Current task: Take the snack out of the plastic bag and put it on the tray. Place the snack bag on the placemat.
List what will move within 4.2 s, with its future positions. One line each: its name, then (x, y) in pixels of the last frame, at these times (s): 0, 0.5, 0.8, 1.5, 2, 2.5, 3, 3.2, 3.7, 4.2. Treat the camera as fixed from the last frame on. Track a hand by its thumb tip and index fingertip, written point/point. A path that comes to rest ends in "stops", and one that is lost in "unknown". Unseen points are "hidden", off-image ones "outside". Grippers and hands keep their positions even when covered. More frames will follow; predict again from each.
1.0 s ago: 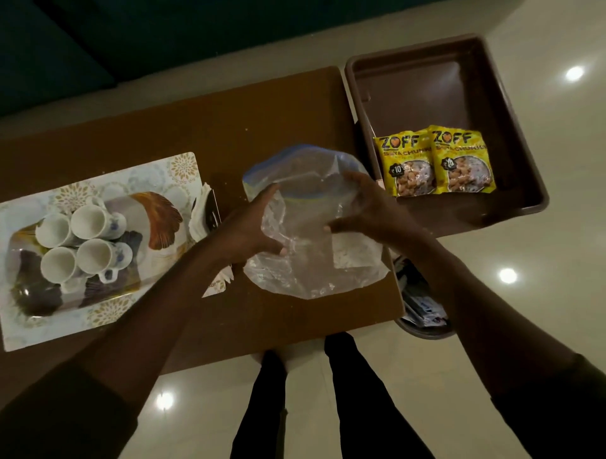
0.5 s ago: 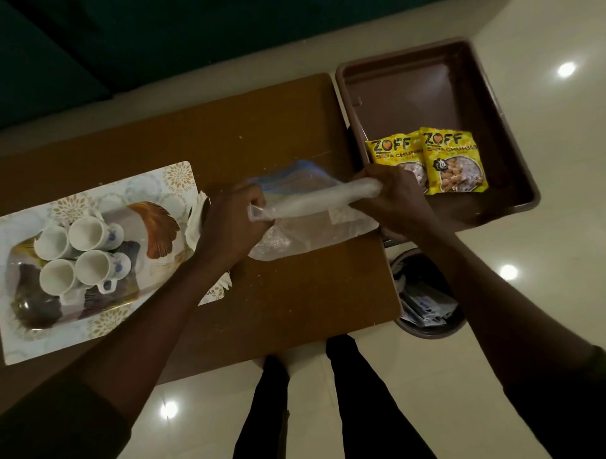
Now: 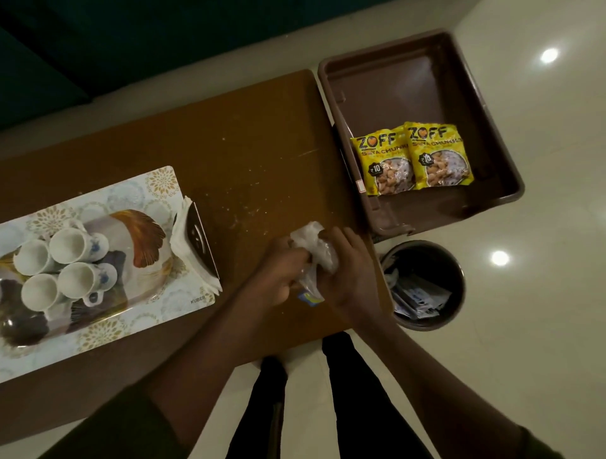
clear plastic zip bag: (312, 260) (399, 301) (439, 294) (418, 285) (418, 285) (418, 285) (418, 285) (418, 285) (418, 285) hidden
yellow Zoff soya chunks packet: (384, 162) (384, 162) (384, 162) (384, 162) (388, 159) (386, 153) (386, 145) (354, 146) (107, 152) outside
yellow Zoff soya chunks packet: (438, 155) (438, 155) (438, 155) (438, 155) (437, 155) (436, 160) (462, 142) (439, 136) (229, 123) (94, 201)
left hand: (310, 254)/(317, 246) (410, 284)/(414, 291) (410, 283)/(409, 289) (398, 207)/(398, 207) (408, 147)/(382, 142) (407, 136)/(359, 140) (388, 139)/(366, 127) (349, 141)/(327, 134) (43, 163)/(28, 154) outside
right hand: (316, 261)/(318, 245) (410, 306)/(417, 282) (441, 293)/(466, 277) (487, 230)/(494, 219) (445, 136)/(461, 136) (435, 155)/(465, 148) (474, 135)/(475, 127) (449, 127)/(454, 123) (209, 112)/(234, 117) (59, 197)/(99, 181)

